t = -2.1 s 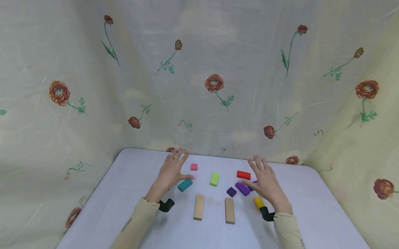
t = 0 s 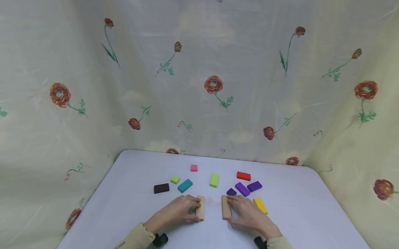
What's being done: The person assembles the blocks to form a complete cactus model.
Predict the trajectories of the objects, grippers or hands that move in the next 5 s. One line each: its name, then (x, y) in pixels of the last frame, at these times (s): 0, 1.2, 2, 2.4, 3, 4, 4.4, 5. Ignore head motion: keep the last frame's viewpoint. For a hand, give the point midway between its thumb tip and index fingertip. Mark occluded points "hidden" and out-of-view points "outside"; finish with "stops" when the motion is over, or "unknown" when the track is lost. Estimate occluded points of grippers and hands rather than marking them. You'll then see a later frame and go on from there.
long plain wooden block: (200, 208) (206, 209) (210, 213) (212, 217) (214, 225) stops
left hand: (205, 207) (211, 208) (215, 213) (217, 217) (220, 224) stops

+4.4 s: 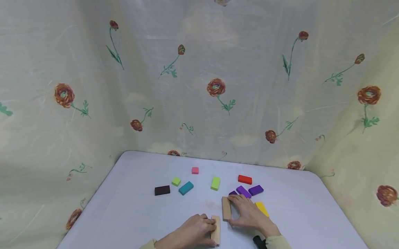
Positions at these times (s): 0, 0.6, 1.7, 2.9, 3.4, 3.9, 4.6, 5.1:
long plain wooden block: (226, 208) (226, 208) (217, 199) (215, 204) stops
left hand: (221, 230) (221, 230) (221, 230) (221, 230) (221, 231) (221, 229) (221, 227) (221, 216)
right hand: (229, 203) (229, 203) (220, 193) (218, 197) (219, 198) (219, 199) (230, 186) (237, 186)

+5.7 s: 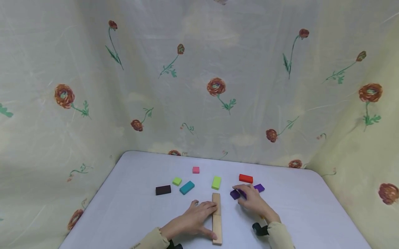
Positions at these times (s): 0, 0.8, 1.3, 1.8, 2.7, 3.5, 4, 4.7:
long plain wooden block: (216, 204) (217, 204) (217, 207) (217, 212) stops
small dark purple square block: (235, 194) (235, 194) (235, 195) (235, 195) (230, 195) (221, 194) (219, 195) (218, 197)
left hand: (221, 215) (221, 215) (221, 218) (221, 225) stops
right hand: (238, 190) (237, 189) (238, 190) (238, 189) (234, 190) (225, 190) (222, 191) (222, 191)

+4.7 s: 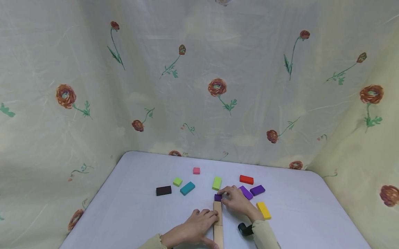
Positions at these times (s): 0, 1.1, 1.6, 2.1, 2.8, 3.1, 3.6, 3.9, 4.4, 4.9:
bright violet rectangular block: (246, 193) (246, 193) (245, 193) (245, 193) (246, 192) (246, 194) (244, 197) (239, 199) (231, 204) (230, 207)
right hand: (222, 192) (240, 186) (247, 184) (247, 187) (248, 189) (248, 190) (246, 193) (241, 195) (234, 200) (233, 203)

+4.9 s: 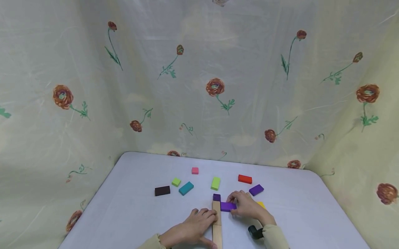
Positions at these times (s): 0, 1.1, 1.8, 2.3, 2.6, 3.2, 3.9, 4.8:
yellow rectangular block: (261, 205) (261, 205) (261, 205) (261, 205) (264, 210) (261, 210) (247, 204) (237, 197)
right hand: (232, 203) (229, 202) (247, 195) (260, 199) (263, 203) (260, 205) (248, 199) (238, 193)

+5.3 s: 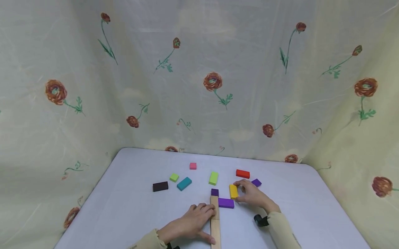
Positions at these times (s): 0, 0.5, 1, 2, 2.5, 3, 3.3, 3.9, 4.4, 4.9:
dark purple rectangular block: (256, 183) (256, 183) (256, 183) (256, 183) (254, 184) (254, 184) (254, 184) (250, 184) (243, 183) (238, 180)
right hand: (235, 188) (234, 189) (234, 189) (252, 175) (257, 178) (257, 181) (257, 181) (254, 181) (247, 179) (242, 177)

